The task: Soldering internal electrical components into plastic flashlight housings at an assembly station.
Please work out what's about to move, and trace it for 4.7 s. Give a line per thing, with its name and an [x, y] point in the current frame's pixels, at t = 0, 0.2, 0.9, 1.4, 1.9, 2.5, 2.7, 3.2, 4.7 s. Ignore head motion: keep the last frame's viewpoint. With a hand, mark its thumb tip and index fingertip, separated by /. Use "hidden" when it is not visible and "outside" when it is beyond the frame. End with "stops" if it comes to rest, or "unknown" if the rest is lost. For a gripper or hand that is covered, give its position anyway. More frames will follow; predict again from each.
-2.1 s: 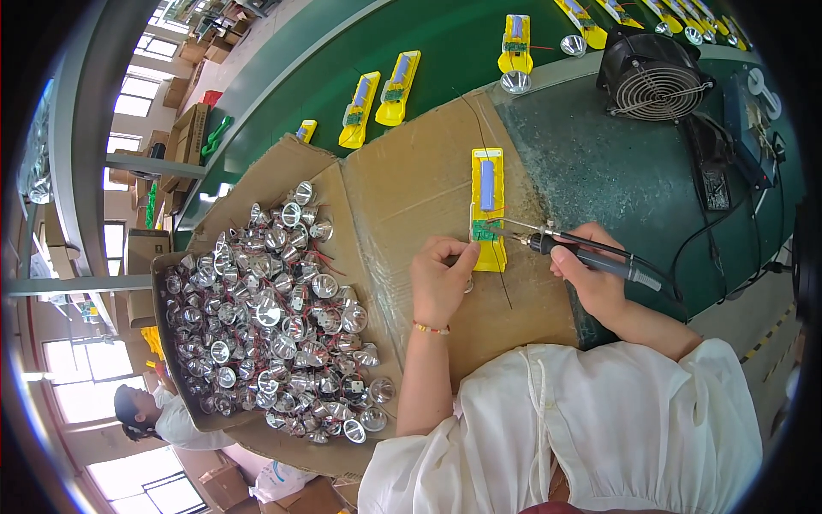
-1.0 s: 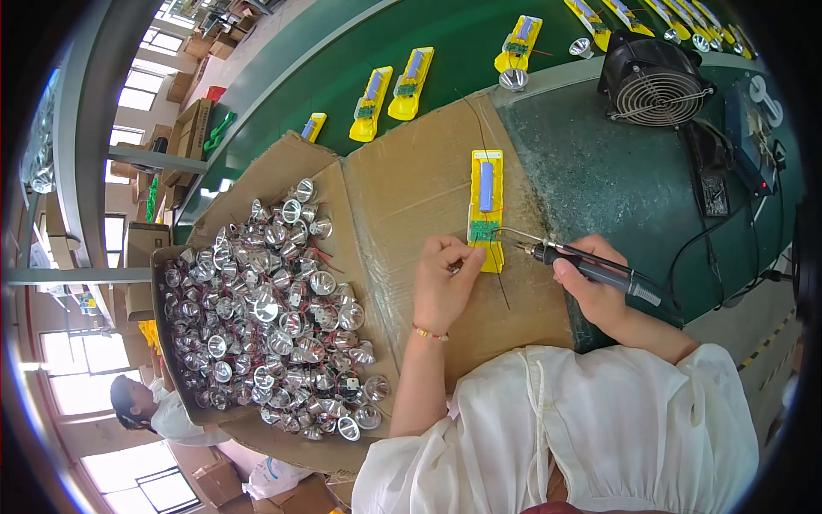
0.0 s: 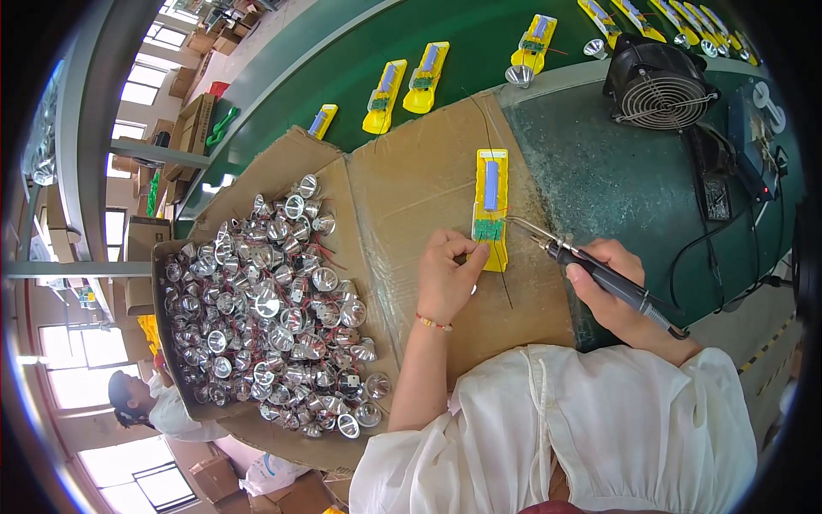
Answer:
soldering iron with solder feeder: [606, 279] [613, 280] [636, 259] [642, 258] [638, 260] [636, 275] [635, 273] [639, 277] [618, 283]
yellow flashlight housing: [425, 77] [425, 77] [446, 54] [468, 179] [488, 233] stops
silver reflector with wires: [471, 288] [472, 289] [514, 73] stops
silver reflector with wires: hidden hidden hidden hidden hidden hidden hidden [437, 292] [503, 317]
silver reflector with wires: hidden hidden hidden hidden hidden [426, 246] [429, 226] stops
silver reflector with wires: hidden hidden hidden hidden hidden [388, 251] [391, 251] [418, 273] hidden
left hand: [483, 247]/[480, 249] [483, 247]/[478, 247] [452, 81]/[431, 81] [489, 226]/[446, 194] [327, 253]/[325, 246] [438, 265]/[415, 243] [393, 272]/[367, 255] [407, 268]/[411, 273] [497, 304]/[468, 261]
right hand: [572, 268]/[580, 257] [580, 271]/[589, 258] [608, 249]/[617, 242] [611, 246]/[618, 239] [613, 250]/[618, 246] [606, 266]/[613, 257] [606, 262]/[612, 255] [609, 268]/[615, 260] [582, 274]/[589, 268]

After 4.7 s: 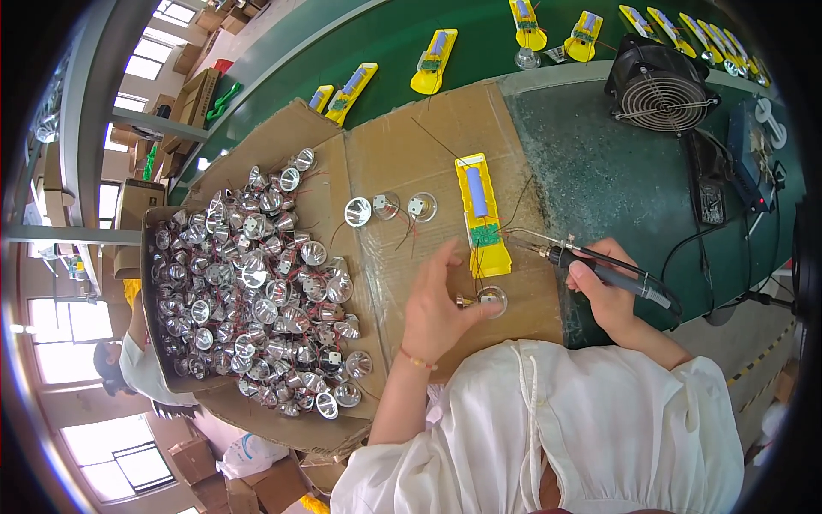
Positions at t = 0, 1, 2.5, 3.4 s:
soldering iron with solder feeder: [609, 274] [605, 279] [641, 259] [639, 232]
yellow flashlight housing: [434, 62] [434, 62] [434, 62] [493, 160]
silver reflector with wires: [491, 302] [476, 290] [535, 49] [535, 49]
left hand: [485, 288]/[458, 242] [468, 275]/[466, 252] [456, 246]/[459, 250] [500, 228]/[487, 184]
right hand: [572, 262]/[579, 257] [572, 272]/[578, 265] [615, 243]/[618, 239] [616, 216]/[619, 218]

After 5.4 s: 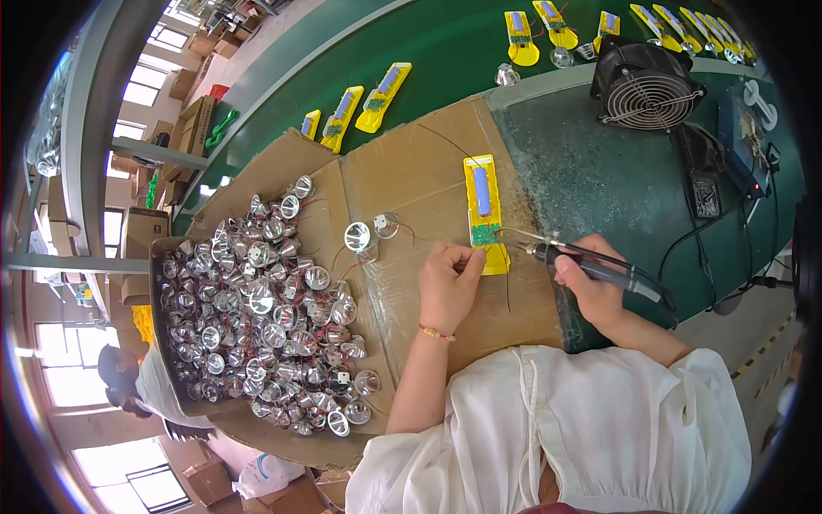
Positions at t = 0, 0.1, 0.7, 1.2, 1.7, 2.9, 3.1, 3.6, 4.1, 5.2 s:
soldering iron with solder feeder: [598, 267] [607, 266] [600, 267] [599, 266] [591, 268] [617, 266] [633, 254] [619, 250] [623, 240] [621, 256]
yellow flashlight housing: [383, 96] [383, 96] [383, 96] [383, 96] [383, 96] [383, 96] [383, 96] [419, 70] [465, 212] [465, 212]
left hand: [479, 251]/[475, 256] [479, 251]/[474, 256] [483, 257]/[475, 257] [485, 264]/[476, 256] [474, 250]/[469, 256] [471, 250]/[468, 257] [466, 246]/[466, 250] [413, 100]/[396, 104] [434, 245]/[425, 245] [426, 227]/[418, 221]
right hand: [557, 260]/[566, 256] [566, 253]/[573, 249] [562, 258]/[570, 253] [564, 256]/[569, 249] [551, 263]/[559, 256] [579, 252]/[586, 248] [602, 240]/[608, 239] [586, 235]/[594, 232] [593, 229]/[598, 226] [588, 243]/[592, 240]

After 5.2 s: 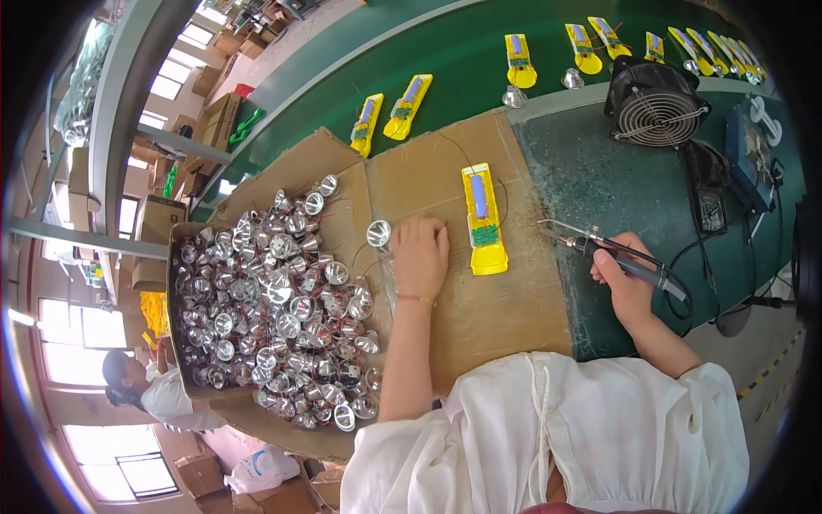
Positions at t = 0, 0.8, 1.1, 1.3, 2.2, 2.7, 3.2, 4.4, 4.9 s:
soldering iron with solder feeder: [628, 263] [587, 272] [593, 266] [590, 266] [581, 264] [591, 264] stops
left hand: [445, 231]/[438, 225] [480, 252]/[476, 257] [481, 252]/[475, 258] [480, 251]/[475, 258] [480, 248]/[472, 255] [479, 251]/[471, 259] [479, 251]/[470, 258] [480, 268]/[485, 248] [477, 266]/[484, 248]
right hand: [598, 251]/[602, 248] [549, 266]/[556, 259] [556, 257]/[563, 254] [556, 258]/[563, 254] [544, 258]/[551, 252] [561, 254]/[567, 248] [558, 265]/[564, 257] [558, 264]/[566, 261] [562, 259]/[570, 255]

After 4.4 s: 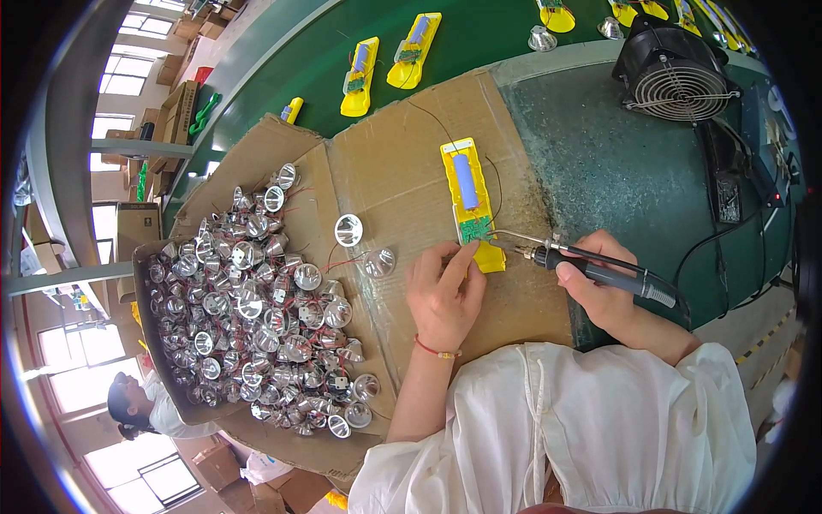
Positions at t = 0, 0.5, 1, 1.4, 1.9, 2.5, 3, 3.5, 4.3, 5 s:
soldering iron with solder feeder: [600, 274] [604, 268] [613, 264] [629, 255] [629, 263] [645, 262] [649, 267] [647, 263] [652, 253] [618, 302]
yellow flashlight housing: [471, 206] [471, 206] [471, 206] [472, 206] [469, 212] [474, 179] [532, 21] stops
yellow flashlight housing: [414, 50] [414, 50] [414, 50] [414, 50] [414, 50] [414, 50] [414, 50] [457, 32] [488, 236] [488, 236]
left hand: [468, 263]/[473, 242] [464, 262]/[472, 242] [463, 262]/[470, 242] [476, 248]/[448, 241] [481, 243]/[449, 263] [481, 204]/[442, 226] [470, 27]/[439, 17] [449, 63]/[427, 63] [355, 267]/[349, 280] [472, 273]/[472, 273]
right hand: [560, 263]/[570, 258] [565, 257]/[574, 251] [572, 253]/[579, 245] [592, 241]/[597, 233] [591, 250]/[597, 239] [613, 247]/[622, 240] [615, 251]/[623, 245] [610, 245]/[616, 242] [623, 238]/[627, 233] [575, 292]/[583, 282]

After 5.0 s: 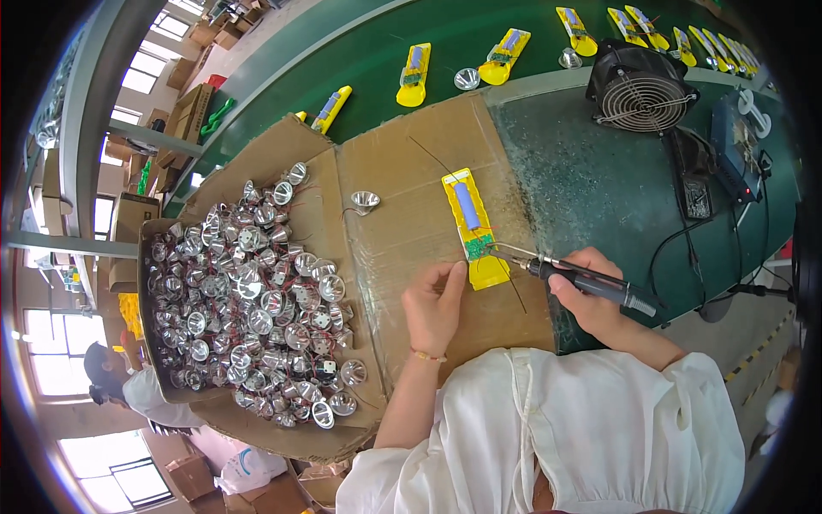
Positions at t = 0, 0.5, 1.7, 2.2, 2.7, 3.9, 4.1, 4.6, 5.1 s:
left hand: [460, 265]/[460, 267] [467, 266]/[462, 270] [478, 273]/[473, 274] [477, 274]/[473, 275] [475, 272]/[471, 275] [476, 273]/[470, 275] [470, 270]/[467, 271] [459, 272]/[458, 272] [474, 278]/[468, 279]
right hand: [553, 277]/[560, 269] [543, 271]/[551, 268] [554, 271]/[562, 267] [561, 268]/[569, 263] [559, 270]/[566, 263] [560, 268]/[566, 261] [567, 269]/[573, 260] stops

